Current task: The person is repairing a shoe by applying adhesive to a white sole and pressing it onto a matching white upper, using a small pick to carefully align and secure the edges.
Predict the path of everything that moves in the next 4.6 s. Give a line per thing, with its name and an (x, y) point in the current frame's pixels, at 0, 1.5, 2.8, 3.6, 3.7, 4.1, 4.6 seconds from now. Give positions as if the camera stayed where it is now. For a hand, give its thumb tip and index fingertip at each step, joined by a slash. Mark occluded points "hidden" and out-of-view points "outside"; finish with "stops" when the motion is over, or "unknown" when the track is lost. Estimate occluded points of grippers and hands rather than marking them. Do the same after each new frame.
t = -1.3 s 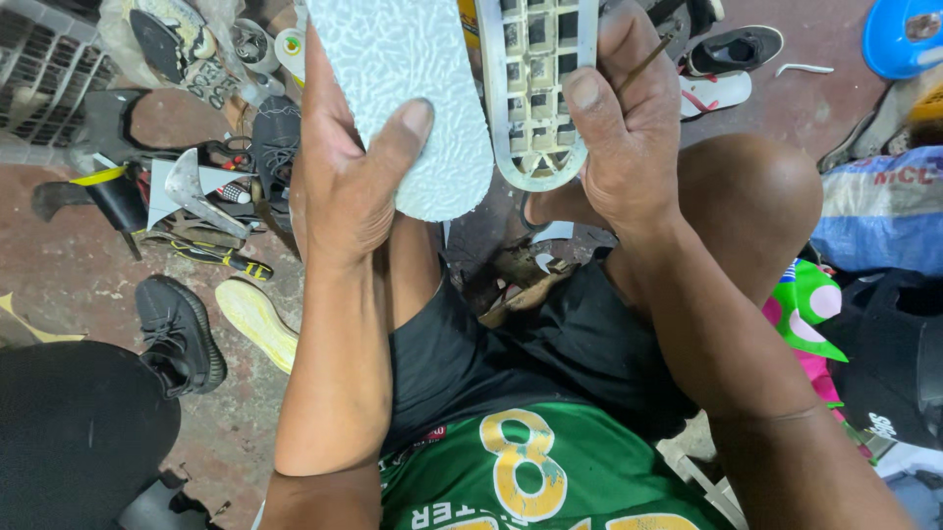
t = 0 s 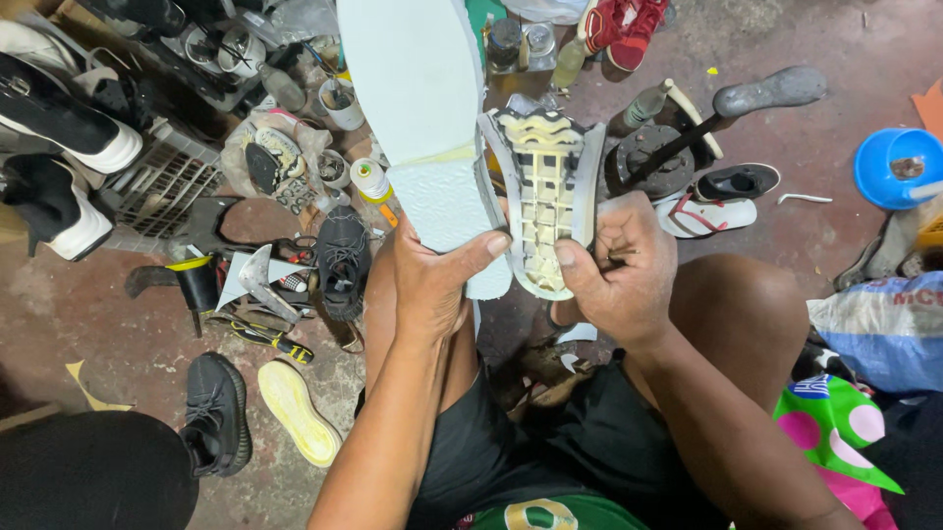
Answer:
white full-length sole with textured heel: (424, 125) (432, 120) (498, 116) (560, 143) (556, 143) (571, 164) (546, 179)
grid-patterned heel sole piece: (542, 199) (500, 182) (504, 226) (482, 213) (483, 206) (470, 198) (466, 196)
thin brown pick: hidden (595, 199) hidden hidden hidden (651, 145) (630, 162)
left hand: (510, 243)/(485, 194) (404, 213)/(396, 139) (490, 211)/(490, 184) (451, 199)/(484, 164) (440, 201)/(484, 163) (435, 192)/(471, 162) (450, 196)/(455, 155)
right hand: (562, 241)/(590, 232) (535, 206)/(529, 204) (538, 193)/(517, 186) (618, 162)/(583, 172) (625, 166)/(593, 162) (614, 145)/(584, 140) (597, 163)/(566, 145)

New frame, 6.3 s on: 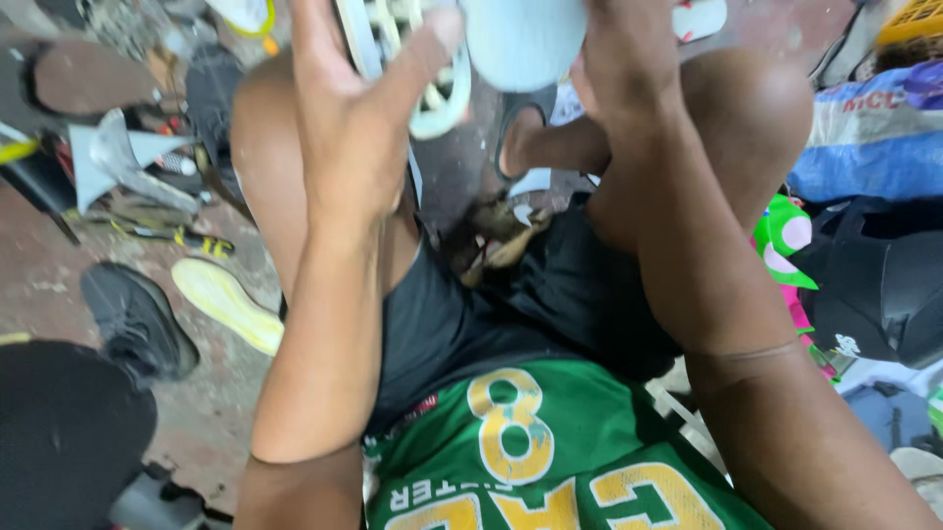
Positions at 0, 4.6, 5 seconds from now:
white full-length sole with textured heel: (523, 32) (487, 53) outside
grid-patterned heel sole piece: (405, 44) hidden (340, 2)
right hand: outside (531, 58)/(534, 2) outside

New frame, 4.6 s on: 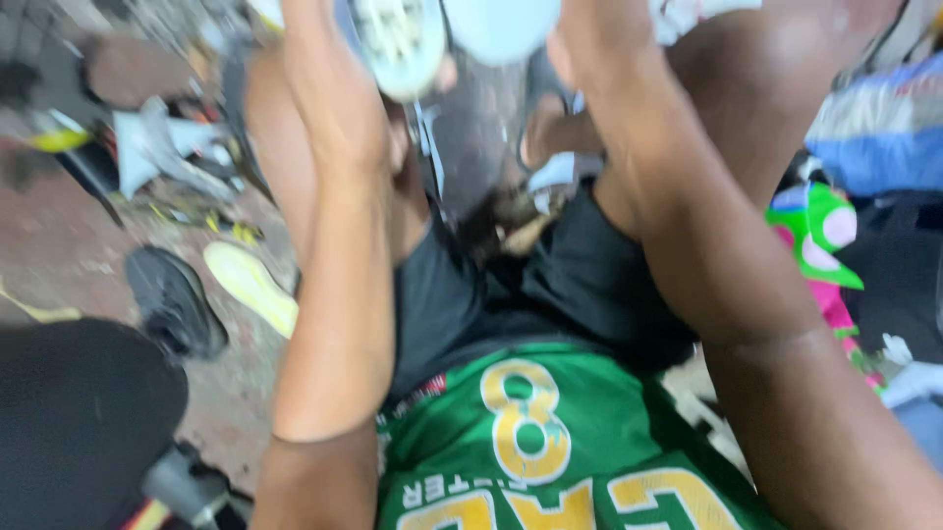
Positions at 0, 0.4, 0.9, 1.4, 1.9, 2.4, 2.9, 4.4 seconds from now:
white full-length sole with textured heel: (501, 24) outside outside outside outside outside outside outside
grid-patterned heel sole piece: hidden outside outside (640, 80) (637, 71) (648, 60) (655, 63) (690, 72)
thin brown pick: hidden outside hidden hidden hidden (941, 40) (912, 64) (838, 21)
right hand: (546, 26)/outside outside outside (720, 123)/(726, 74) (759, 116)/(788, 54) (906, 45)/(822, 73) (846, 19)/(845, 12) (799, 20)/(791, 22)

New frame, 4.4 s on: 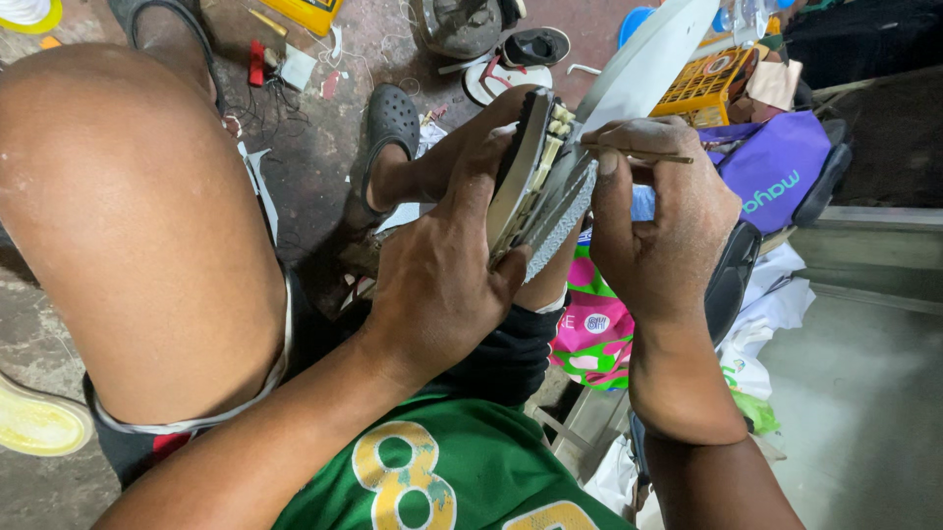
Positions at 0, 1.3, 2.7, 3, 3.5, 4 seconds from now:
white full-length sole with textured heel: (611, 118) (624, 110) (552, 238) (551, 236) (572, 202) (575, 196)
thin brown pick: (638, 153) (587, 151) (557, 146) (567, 129) hidden hidden
left hand: (526, 250)/(488, 135) (536, 248)/(505, 148) (521, 251)/(492, 122) stops
right hand: (612, 146)/(607, 146) (568, 186)/(578, 179) (541, 190)/(561, 184) (562, 171)/(573, 166) (574, 126)/(600, 144) (628, 119)/(632, 121)

